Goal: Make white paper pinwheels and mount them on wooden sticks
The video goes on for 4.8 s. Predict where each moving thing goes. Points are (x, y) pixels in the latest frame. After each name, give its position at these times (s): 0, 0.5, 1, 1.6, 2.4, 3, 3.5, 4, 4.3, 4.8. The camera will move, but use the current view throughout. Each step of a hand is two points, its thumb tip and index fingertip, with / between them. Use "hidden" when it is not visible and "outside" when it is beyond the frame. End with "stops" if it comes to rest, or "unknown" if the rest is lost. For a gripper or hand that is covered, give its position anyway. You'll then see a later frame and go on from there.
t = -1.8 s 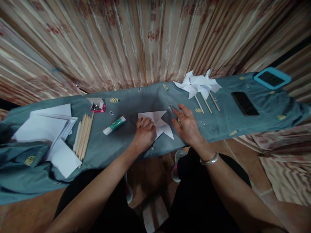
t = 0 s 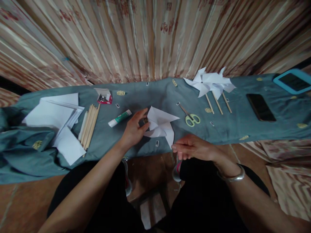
left hand: (148, 123)/(148, 110) (155, 125)/(158, 119) (154, 126)/(156, 121) (154, 141)/(157, 141) (155, 127)/(156, 126) (153, 124)/(158, 121) (154, 122)/(158, 119) (154, 122)/(158, 120) (154, 122)/(158, 120) (154, 123)/(157, 123)
right hand: (171, 146)/(178, 156) (157, 113)/(156, 108) (157, 113)/(155, 112) (172, 115)/(169, 114) (168, 127)/(164, 124) (167, 127)/(163, 124) (167, 127)/(164, 125) (167, 124)/(164, 122) stops

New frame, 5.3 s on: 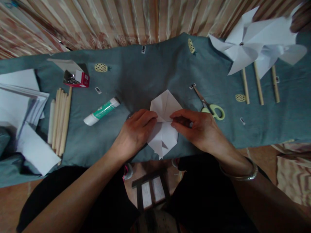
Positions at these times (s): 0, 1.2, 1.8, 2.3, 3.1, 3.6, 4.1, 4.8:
left hand: (155, 125)/(159, 125) (156, 126)/(158, 126) (156, 127)/(159, 126) (161, 129)/(163, 125) stops
right hand: (173, 124)/(168, 119) (172, 123)/(168, 120) (171, 122)/(167, 120) (171, 122)/(167, 123) (173, 99)/(170, 91) (171, 98)/(168, 98) (172, 107)/(165, 110) (168, 121)/(165, 121)

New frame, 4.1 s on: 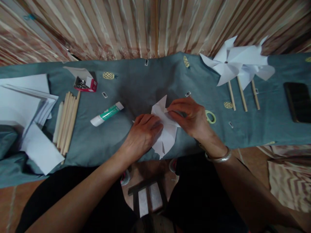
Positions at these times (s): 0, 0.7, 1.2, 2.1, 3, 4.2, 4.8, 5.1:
right hand: (171, 111)/(165, 114) (167, 123)/(165, 123) (171, 119)/(167, 119) (169, 118)/(163, 119) (170, 124)/(164, 124) (171, 127)/(162, 130) stops

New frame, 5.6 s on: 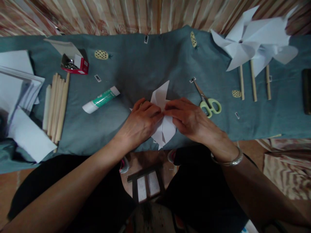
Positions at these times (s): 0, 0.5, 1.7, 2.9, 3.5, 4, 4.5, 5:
left hand: (160, 119)/(163, 117) (161, 120)/(161, 121) (159, 119)/(163, 119) (163, 117)/(162, 119) (159, 113)/(157, 116) stops
right hand: (171, 115)/(161, 118) (175, 134)/(162, 123) (165, 116)/(161, 120) (166, 114)/(165, 117) (166, 113)/(164, 115) (165, 114)/(166, 114) (165, 115)/(164, 112) (167, 112)/(162, 111)

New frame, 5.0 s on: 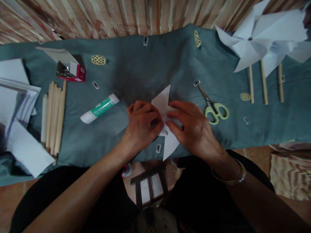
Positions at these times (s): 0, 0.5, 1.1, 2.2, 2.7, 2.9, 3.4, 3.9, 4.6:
white paper pinwheel without a stick: (164, 122) (164, 122) (164, 122) (162, 119) (161, 120) (161, 120) (163, 121) (163, 123) (166, 107)
left hand: (161, 121)/(160, 124) (161, 121)/(161, 124) (162, 122)/(160, 125) (150, 112)/(148, 92) (152, 113)/(145, 90) (156, 118)/(147, 89) (155, 118)/(154, 92) (158, 121)/(158, 89) (158, 115)/(154, 95)
right hand: (170, 120)/(164, 119) (174, 116)/(166, 117) (169, 118)/(166, 120) (169, 116)/(168, 88) (168, 117)/(168, 87) (168, 118)/(168, 89) (166, 119)/(167, 90) (166, 123)/(164, 93) (172, 112)/(175, 82)

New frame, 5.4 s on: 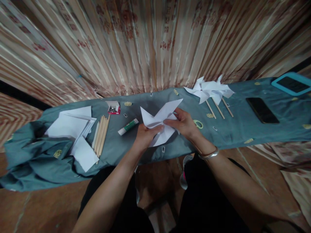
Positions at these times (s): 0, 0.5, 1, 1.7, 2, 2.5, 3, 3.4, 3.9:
white paper pinwheel without a stick: (162, 122) (160, 123) (159, 122) (154, 121) (151, 120) (141, 120) (104, 108) (55, 104) (56, 104)
left hand: (165, 127)/(161, 124) (161, 124)/(158, 121) (160, 122)/(157, 121) (155, 122)/(153, 120) (152, 121)/(150, 121) (142, 121)/(140, 121) (107, 109)/(104, 108) (61, 108)/(55, 106) (62, 108)/(56, 105)
right hand: (163, 122)/(164, 112) (161, 122)/(163, 113) (160, 122)/(163, 115) (170, 109)/(169, 111) (165, 109)/(165, 110) (156, 107)/(149, 114) (136, 120)/(136, 121) (111, 109)/(111, 112) (112, 109)/(110, 108)

